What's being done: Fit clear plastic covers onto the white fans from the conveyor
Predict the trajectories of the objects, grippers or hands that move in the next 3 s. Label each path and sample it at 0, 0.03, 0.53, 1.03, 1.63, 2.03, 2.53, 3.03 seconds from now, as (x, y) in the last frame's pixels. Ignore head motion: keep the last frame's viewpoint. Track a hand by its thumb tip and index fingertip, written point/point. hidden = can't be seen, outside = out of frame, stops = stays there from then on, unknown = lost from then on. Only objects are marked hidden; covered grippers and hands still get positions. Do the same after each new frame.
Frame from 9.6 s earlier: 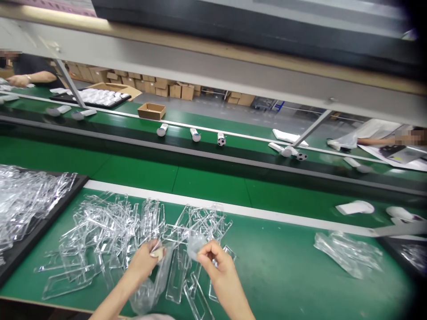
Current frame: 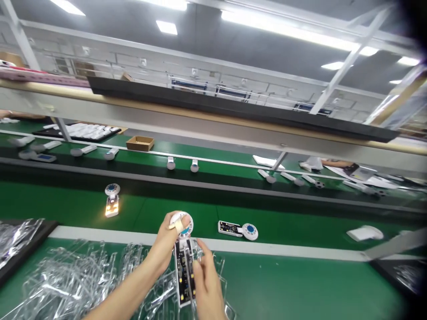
white handheld fan: (183, 254) (184, 255) (181, 244) (168, 271) (148, 202) (131, 201) stops
white handheld fan: (238, 230) (238, 230) (238, 230) (238, 230) (238, 230) (208, 215) (203, 207) (203, 237)
clear plastic cover: (191, 271) (188, 270) (184, 258) (185, 274) (148, 209) (131, 206) stops
clear plastic cover: hidden hidden hidden hidden (220, 287) (228, 281) (235, 276) (195, 248)
left hand: (189, 215)/(185, 215) (189, 217)/(184, 215) (180, 224)/(173, 214) (192, 264)/(184, 249) (161, 196)/(152, 193) (215, 233)/(218, 222) (207, 212)/(204, 200) (206, 206)/(200, 204)
right hand: (196, 257)/(197, 241) (193, 258)/(195, 240) (186, 273)/(192, 244) (212, 254)/(194, 268) (225, 288)/(227, 285) (228, 275)/(225, 272) (249, 274)/(242, 261) (205, 270)/(195, 241)

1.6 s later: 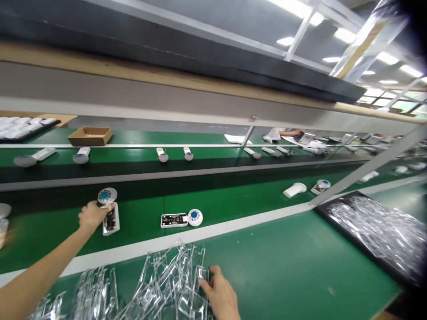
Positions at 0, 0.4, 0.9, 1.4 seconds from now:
white handheld fan: (109, 211) (81, 215) stops
white handheld fan: (182, 219) (176, 216) (150, 229) hidden
clear plastic cover: (111, 219) (82, 223) stops
clear plastic cover: (202, 278) (208, 273) (214, 273) (162, 263)
left hand: (120, 201)/(109, 200) (192, 225)/(195, 211) (178, 208)/(174, 195) (171, 208)/(167, 204)
right hand: (207, 277)/(209, 273) (208, 267)/(206, 263) (227, 269)/(220, 252) (179, 283)/(161, 257)

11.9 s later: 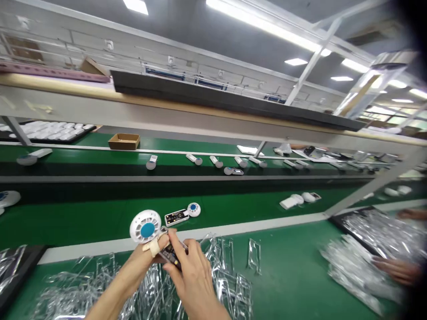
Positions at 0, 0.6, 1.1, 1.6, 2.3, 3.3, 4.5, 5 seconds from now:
white handheld fan: (160, 240) (157, 238) (123, 198) stops
white handheld fan: (182, 214) (182, 214) (182, 214) (156, 215) (190, 228) (185, 215) (130, 203) (130, 203)
white handheld fan: (292, 202) (292, 202) (292, 202) (292, 202) (292, 202) (292, 202) (249, 207) (203, 222)
clear plastic cover: (172, 252) (173, 244) (123, 205) stops
clear plastic cover: hidden hidden (222, 260) (208, 250) (189, 237) (183, 229) (129, 210) (129, 210)
clear plastic cover: hidden hidden hidden hidden hidden hidden (251, 225) (205, 233)
left hand: (169, 236)/(172, 228) (169, 231)/(165, 225) (160, 203)/(154, 191) (174, 210)/(169, 199) (200, 211)/(192, 207) (203, 209)/(197, 211) (237, 189)/(234, 189) (195, 200)/(197, 197)
right hand: (169, 259)/(173, 231) (194, 226)/(185, 242) (223, 253)/(222, 258) unknown

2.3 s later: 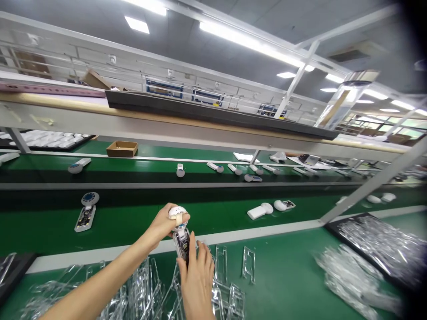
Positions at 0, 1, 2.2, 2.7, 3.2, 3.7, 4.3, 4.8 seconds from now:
white handheld fan: (181, 233) (205, 214) (65, 205) stops
white handheld fan: (260, 211) (260, 211) (236, 213) (191, 227) (171, 256) (167, 223) (100, 222) (100, 222)
white handheld fan: (284, 205) (284, 205) (284, 205) (284, 205) (284, 205) (284, 205) (236, 200) (216, 195)
clear plastic cover: (183, 245) (202, 228) (63, 212) stops
clear plastic cover: hidden hidden (242, 231) (194, 238) (186, 267) (178, 232) hidden hidden
left hand: (190, 215)/(183, 212) (195, 215)/(189, 217) (228, 194)/(226, 195) (184, 205)/(187, 202) (185, 247)/(178, 239) (175, 216)/(173, 218) (163, 210)/(159, 204) (194, 226)/(189, 207)
right hand: (182, 255)/(191, 234) (242, 254)/(232, 248) (238, 236)/(239, 223) (196, 248)/(204, 226) (200, 248)/(186, 253) (216, 244)/(215, 247) (230, 214)/(232, 207) (207, 203)/(210, 202)

